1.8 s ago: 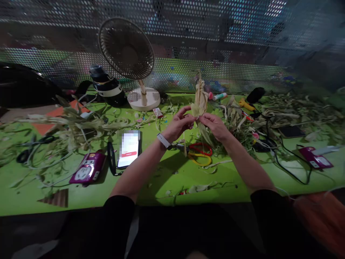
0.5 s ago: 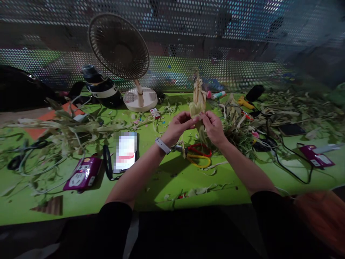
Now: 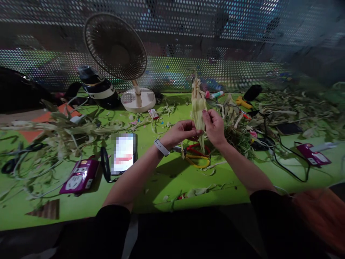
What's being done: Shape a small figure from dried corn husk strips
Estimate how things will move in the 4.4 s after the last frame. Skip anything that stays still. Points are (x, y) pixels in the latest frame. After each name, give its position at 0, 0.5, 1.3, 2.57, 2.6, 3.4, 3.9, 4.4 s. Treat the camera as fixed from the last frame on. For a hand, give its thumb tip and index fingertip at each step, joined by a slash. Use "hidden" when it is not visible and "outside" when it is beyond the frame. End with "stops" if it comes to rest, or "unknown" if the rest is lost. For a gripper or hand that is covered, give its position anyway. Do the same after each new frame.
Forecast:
pale green corn husk piece: (199, 119) (217, 111) (197, 117) (177, 100) (163, 92) (79, 79) (159, 91) (174, 118)
left hand: (204, 133)/(197, 132) (211, 171)/(208, 164) (202, 125)/(194, 127) (181, 109)/(175, 112) (171, 102)/(166, 105) (89, 80)/(87, 84) (169, 96)/(164, 99) (175, 121)/(170, 127)
right hand: (204, 111)/(207, 121) (223, 100)/(220, 111) (200, 114)/(204, 122) (224, 110)/(224, 112) (228, 110)/(228, 112) (211, 121)/(209, 124) (190, 116)/(181, 126) (172, 134)/(179, 132)

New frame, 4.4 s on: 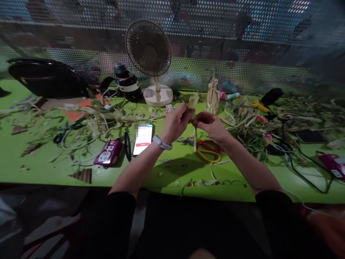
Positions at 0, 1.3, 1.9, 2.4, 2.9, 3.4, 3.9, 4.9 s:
pale green corn husk piece: (192, 109) (154, 109) (156, 117) (160, 119) (181, 122) (184, 122) (186, 126) (185, 121)
red and yellow handled scissors: (202, 148) (202, 148) (199, 146) (211, 142) (214, 133) (223, 129) (215, 133) (215, 133)
left hand: (193, 113)/(188, 117) (172, 110)/(171, 114) (175, 115)/(173, 114) (173, 114)/(172, 113) (195, 117)/(192, 118) (199, 118)/(198, 119) (199, 123)/(200, 123) (192, 129)/(191, 131)
right hand: (190, 123)/(195, 123) (192, 139)/(193, 131) (211, 155)/(208, 148) (210, 152)/(212, 150) (213, 137)/(208, 138) (213, 134)/(218, 137) (207, 126)/(205, 126) (197, 138)/(189, 138)

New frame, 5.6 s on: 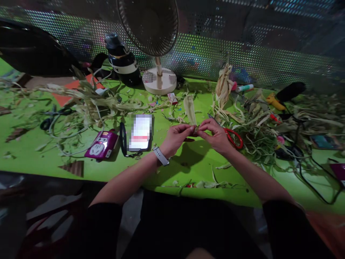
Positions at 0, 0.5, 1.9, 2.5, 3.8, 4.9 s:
pale green corn husk piece: (190, 113) (193, 116) (196, 114) (197, 115) (200, 119) (192, 111)
red and yellow handled scissors: (227, 135) (227, 135) (222, 131) (230, 124) (227, 135) (220, 134)
left hand: (197, 128)/(195, 130) (199, 130)/(196, 133) (193, 123)/(190, 129) (191, 122)/(188, 128) (192, 126)/(191, 130) (193, 124)/(192, 125)
right hand: (197, 132)/(197, 133) (195, 132)/(199, 133) (224, 140)/(226, 133) (225, 130)/(232, 129) (218, 140)/(227, 140) (187, 134)/(191, 137)

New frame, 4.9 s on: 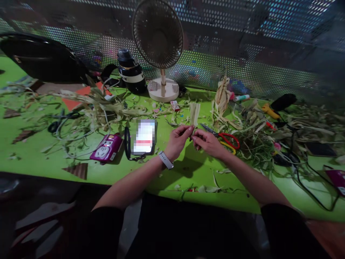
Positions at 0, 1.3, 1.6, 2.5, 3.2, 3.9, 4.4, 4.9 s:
left hand: (195, 129)/(194, 130) (197, 134)/(199, 131) (197, 131)/(197, 133) (200, 134)/(195, 138) (201, 135)/(197, 136) (200, 136)/(199, 134) (199, 134)/(199, 134) (199, 133)/(196, 131)
right hand: (190, 138)/(194, 141) (196, 133)/(200, 139) (196, 135)/(198, 139) (199, 139)/(196, 138) (201, 134)/(202, 135) (201, 132)/(203, 134) (200, 131)/(204, 133) (198, 130)/(201, 137)

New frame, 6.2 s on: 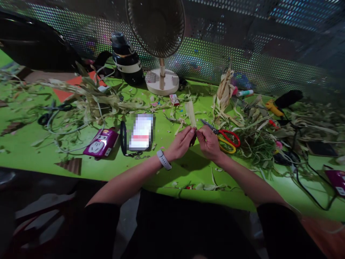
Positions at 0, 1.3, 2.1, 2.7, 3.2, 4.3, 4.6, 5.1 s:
left hand: (198, 129)/(193, 139) (199, 131)/(193, 130) (200, 131)/(195, 134) (199, 132)/(194, 133) (199, 133)/(192, 132) (195, 133)/(190, 130) (196, 131)/(193, 130) (193, 129)/(190, 129)
right hand: (197, 133)/(197, 139) (202, 129)/(203, 134) (201, 134)/(201, 133) (201, 130)/(205, 129) (199, 131)/(200, 140) (197, 133)/(198, 138) (197, 132)/(197, 136) (198, 135)/(198, 133)

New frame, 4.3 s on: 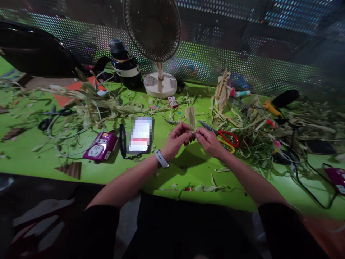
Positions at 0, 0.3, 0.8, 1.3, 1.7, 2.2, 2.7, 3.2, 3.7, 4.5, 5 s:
left hand: (193, 135)/(189, 132) (194, 133)/(191, 132) (191, 130)/(189, 131) (194, 131)/(192, 133) (196, 136)/(194, 135) (195, 131)/(191, 135) (195, 131)/(192, 134) (195, 134)/(194, 135) (192, 130)/(191, 134) (196, 134)/(194, 138) (191, 131)/(189, 134)
right hand: (195, 135)/(196, 140) (195, 134)/(195, 137) (196, 136)/(196, 134) (198, 135)/(197, 135) (198, 132)/(202, 127) (197, 135)/(195, 133) (200, 135)/(194, 136) (197, 132)/(199, 130) (196, 134)/(194, 132) (196, 131)/(200, 123) (195, 134)/(194, 132)

